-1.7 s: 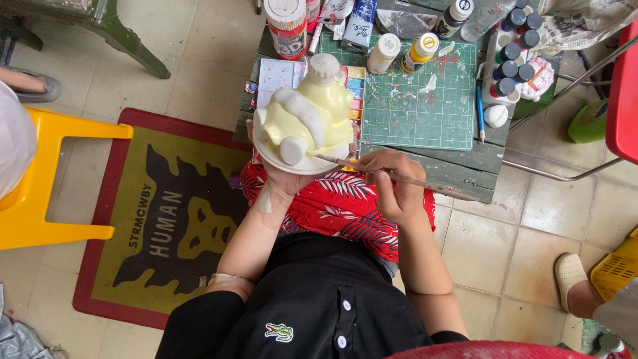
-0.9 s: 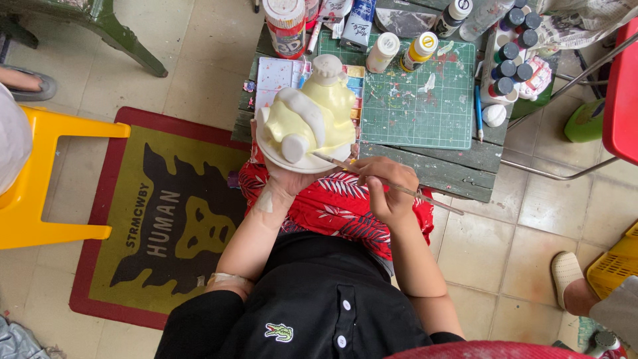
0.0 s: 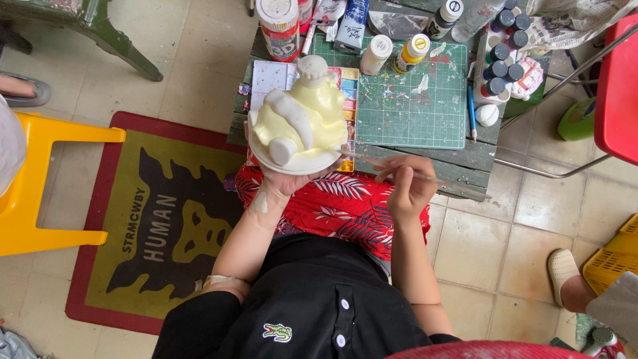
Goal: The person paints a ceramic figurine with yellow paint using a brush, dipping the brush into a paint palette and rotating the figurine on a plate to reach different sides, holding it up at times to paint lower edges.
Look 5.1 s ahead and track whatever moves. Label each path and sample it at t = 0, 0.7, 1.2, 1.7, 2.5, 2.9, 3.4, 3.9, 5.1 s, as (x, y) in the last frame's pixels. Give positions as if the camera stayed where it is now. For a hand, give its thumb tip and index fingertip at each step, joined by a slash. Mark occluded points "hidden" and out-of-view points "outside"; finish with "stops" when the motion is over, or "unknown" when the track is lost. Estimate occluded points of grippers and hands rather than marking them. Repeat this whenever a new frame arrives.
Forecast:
yellow and white ceramic figurine: (299, 118) (298, 129) (378, 125) (423, 150) (415, 144) (414, 143) (407, 139) stops
long thin paintbrush: (411, 174) (413, 206) (453, 171) (491, 138) (495, 186) (501, 187) (480, 194) (489, 194) (474, 191)
left hand: (253, 117)/(324, 109) (260, 129)/(291, 105) (367, 182)/(343, 89) (415, 206)/(406, 131) (412, 201)/(393, 114) (410, 201)/(392, 114) (405, 199)/(380, 111) (401, 198)/(376, 109) (399, 198)/(372, 108)
right hand: (399, 166)/(394, 163) (398, 190)/(393, 187) (483, 147)/(473, 146) (472, 120)/(485, 128) (487, 174)/(488, 178) (493, 174)/(491, 176) (476, 179)/(476, 180) (476, 182)/(484, 181) (463, 179)/(468, 176)

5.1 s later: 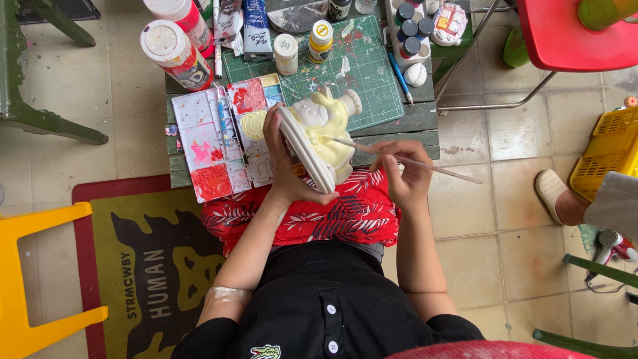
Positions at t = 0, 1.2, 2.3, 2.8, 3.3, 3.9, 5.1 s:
yellow and white ceramic figurine: (318, 135) (326, 134) (343, 114) (345, 109) (349, 97) (343, 96) (348, 93)
long thin paintbrush: (405, 161) (423, 178) (399, 81) (383, 74) (398, 61) (329, 170) (453, 157)
left hand: (339, 190)/(275, 116) (349, 188)/(308, 132) (365, 141)/(325, 126) (339, 138)/(293, 106) (369, 136)/(303, 89) (360, 136)/(297, 92) (363, 133)/(303, 89)
right hand: (391, 152)/(395, 148) (408, 161)/(407, 158) (374, 78)/(398, 79) (364, 78)/(380, 71) (373, 57)/(393, 56) (315, 164)/(325, 159) (447, 145)/(443, 146)

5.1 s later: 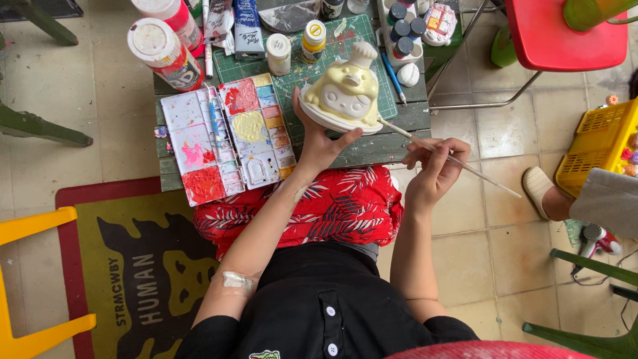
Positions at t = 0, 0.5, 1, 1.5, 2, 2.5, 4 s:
long thin paintbrush: (449, 158) (424, 156) (430, 161) (424, 159) (421, 161) (415, 161) (431, 143)
right hand: (443, 145)/(439, 147) (414, 143)/(412, 144) (414, 145)/(414, 144) (418, 144)/(415, 138) (410, 143)/(405, 138) (405, 142)/(400, 137) (429, 132)/(419, 129)

